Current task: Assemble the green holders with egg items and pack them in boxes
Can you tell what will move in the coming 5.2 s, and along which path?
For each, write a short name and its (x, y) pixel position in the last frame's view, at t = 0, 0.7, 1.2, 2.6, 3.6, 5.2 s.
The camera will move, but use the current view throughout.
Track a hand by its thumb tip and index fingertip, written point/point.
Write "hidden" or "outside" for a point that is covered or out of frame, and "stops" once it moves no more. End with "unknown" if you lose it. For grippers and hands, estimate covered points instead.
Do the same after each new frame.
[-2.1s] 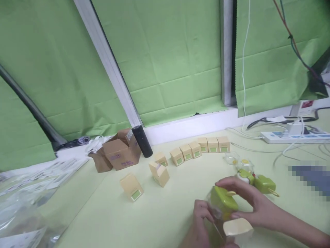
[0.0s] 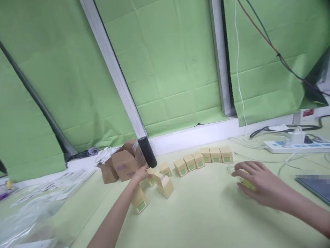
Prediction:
green holder: (249, 184) (230, 158) (222, 166) (212, 199) hidden hidden
clear cup with egg item: hidden hidden (224, 174) (205, 201) hidden hidden
small tan box: (164, 185) (165, 185) (171, 191) (219, 235) (223, 237) (222, 236)
left hand: (152, 163)/(150, 160) (168, 189)/(156, 183) (177, 196)/(166, 187) outside/(203, 220) outside/(218, 228) outside/(212, 218)
right hand: (242, 188)/(233, 183) (232, 164)/(226, 157) (222, 170)/(219, 165) (216, 214)/(209, 194) (218, 219)/(212, 222) (214, 216)/(212, 222)

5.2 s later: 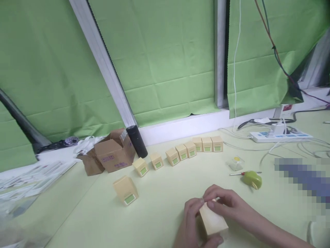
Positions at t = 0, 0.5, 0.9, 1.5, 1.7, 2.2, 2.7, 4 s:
green holder: (252, 180) (252, 180) (249, 179) (227, 160) (224, 182) (219, 212) (222, 217) (225, 216)
clear cup with egg item: (236, 163) (236, 163) (236, 163) (221, 175) (216, 203) (213, 220) (220, 227) hidden
small tan box: (213, 220) (184, 177) (183, 173) stops
small tan box: (126, 191) (126, 191) (126, 191) (126, 191) (126, 191) (126, 191) (126, 191) (227, 229)
left hand: (219, 244)/(204, 204) (186, 181)/(182, 169) (189, 183)/(186, 172) (226, 182)/(224, 173) (219, 220)/(211, 192) (226, 238)/(209, 199) (201, 219)/(187, 190) outside/(217, 213)
right hand: (207, 203)/(204, 208) (249, 175)/(234, 170) (249, 179)/(237, 173) (223, 158)/(219, 160) (221, 188)/(212, 178) (224, 223)/(205, 200) (227, 229)/(208, 204) (228, 221)/(211, 209)

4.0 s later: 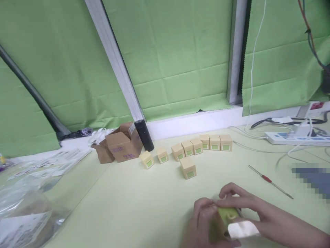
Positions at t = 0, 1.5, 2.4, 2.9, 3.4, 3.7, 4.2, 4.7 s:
small tan box: (230, 227) (221, 216) (221, 218) (222, 219) (165, 179) (174, 174) stops
small tan box: (162, 156) (162, 156) (162, 156) (162, 156) (162, 156) (162, 156) (161, 156) (163, 174)
small tan box: (205, 142) (205, 142) (205, 142) (205, 142) (205, 142) (205, 142) (204, 144) (199, 165)
small tan box: (215, 142) (215, 142) (215, 142) (215, 142) (215, 142) (215, 142) (214, 145) (211, 164)
small tan box: (226, 143) (226, 143) (226, 143) (226, 143) (226, 143) (226, 143) (225, 147) (226, 149)
left hand: outside/(221, 211) (233, 242)/(211, 206) outside/(212, 208) outside/(220, 209) (169, 181)/(166, 167) (166, 162)/(161, 150) (165, 155)/(160, 148) (168, 180)/(164, 164)
right hand: (232, 221)/(214, 206) (221, 205)/(212, 206) (217, 202)/(211, 204) (216, 203)/(208, 197) (193, 180)/(184, 161) (191, 160)/(186, 146) (206, 144)/(206, 137) (206, 166)/(200, 155)

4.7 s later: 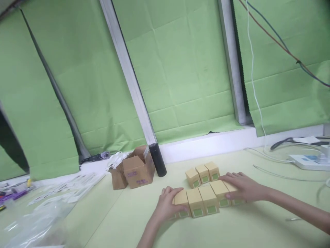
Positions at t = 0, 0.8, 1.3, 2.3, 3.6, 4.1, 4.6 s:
small tan box: (166, 190) (170, 204) (170, 206) (174, 187) stops
small tan box: (181, 203) (185, 185) stops
small tan box: (193, 178) (162, 178) (159, 214) (165, 189) stops
small tan box: (203, 174) (233, 165) (269, 193) (262, 173) stops
small tan box: (212, 171) (244, 163) (286, 194) (278, 172) (278, 172) (279, 169) (282, 195)
small tan box: (221, 194) (225, 185) stops
small tan box: (234, 193) (238, 181) stops
left hand: (188, 211)/(181, 191) (166, 182)/(164, 175) (176, 223)/(169, 191) unknown
right hand: (228, 195)/(220, 181) (242, 169)/(232, 159) (260, 189)/(247, 173) (243, 227)/(225, 205) outside/(228, 228) (253, 177)/(243, 162) (289, 207)/(270, 189)

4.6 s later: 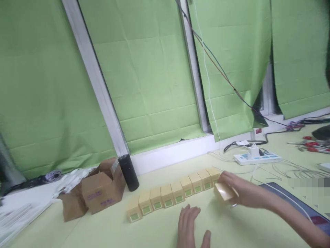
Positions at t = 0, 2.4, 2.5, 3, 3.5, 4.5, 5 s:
small tan box: (214, 176) (217, 177) (209, 195) (199, 231) (177, 211) (163, 214) (158, 218)
small tan box: (225, 192) hidden (149, 236) stops
green holder: hidden hidden hidden (193, 216) (213, 193) (223, 225) (223, 225)
right hand: (231, 201)/(221, 188) (225, 184)/(216, 176) (220, 201)/(212, 191) (208, 224)/(200, 227) (217, 192)/(222, 197) (182, 226)/(169, 221) (180, 227)/(171, 228)

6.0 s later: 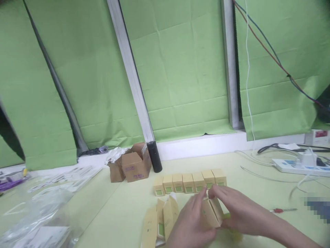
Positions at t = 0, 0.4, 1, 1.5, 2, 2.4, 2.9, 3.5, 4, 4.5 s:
small tan box: (220, 177) (220, 177) (220, 177) (220, 177) (220, 177) (220, 177) (219, 180) (215, 175) (204, 211) (212, 225)
small tan box: (212, 212) (214, 224) (189, 197) (177, 201) (179, 218) (159, 224) (156, 211) stops
green holder: hidden (203, 213) (219, 205) (217, 207) (215, 210) (215, 210) (215, 210) (215, 210) hidden hidden
left hand: (219, 230)/(208, 188) (207, 226)/(203, 212) (186, 196)/(175, 192) (167, 193)/(171, 191) (155, 228)/(151, 229) (152, 216)/(147, 212) (161, 214)/(162, 206) (136, 224)/(139, 203) (200, 222)/(203, 191) (201, 225)/(205, 214)
right hand: (224, 219)/(212, 203) (214, 214)/(207, 214) (219, 197)/(221, 201) (197, 210)/(186, 212) (173, 199)/(174, 196) (143, 224)/(144, 218) (209, 173)/(206, 167) (219, 182)/(219, 172) (207, 214)/(203, 203) (209, 212)/(207, 216)

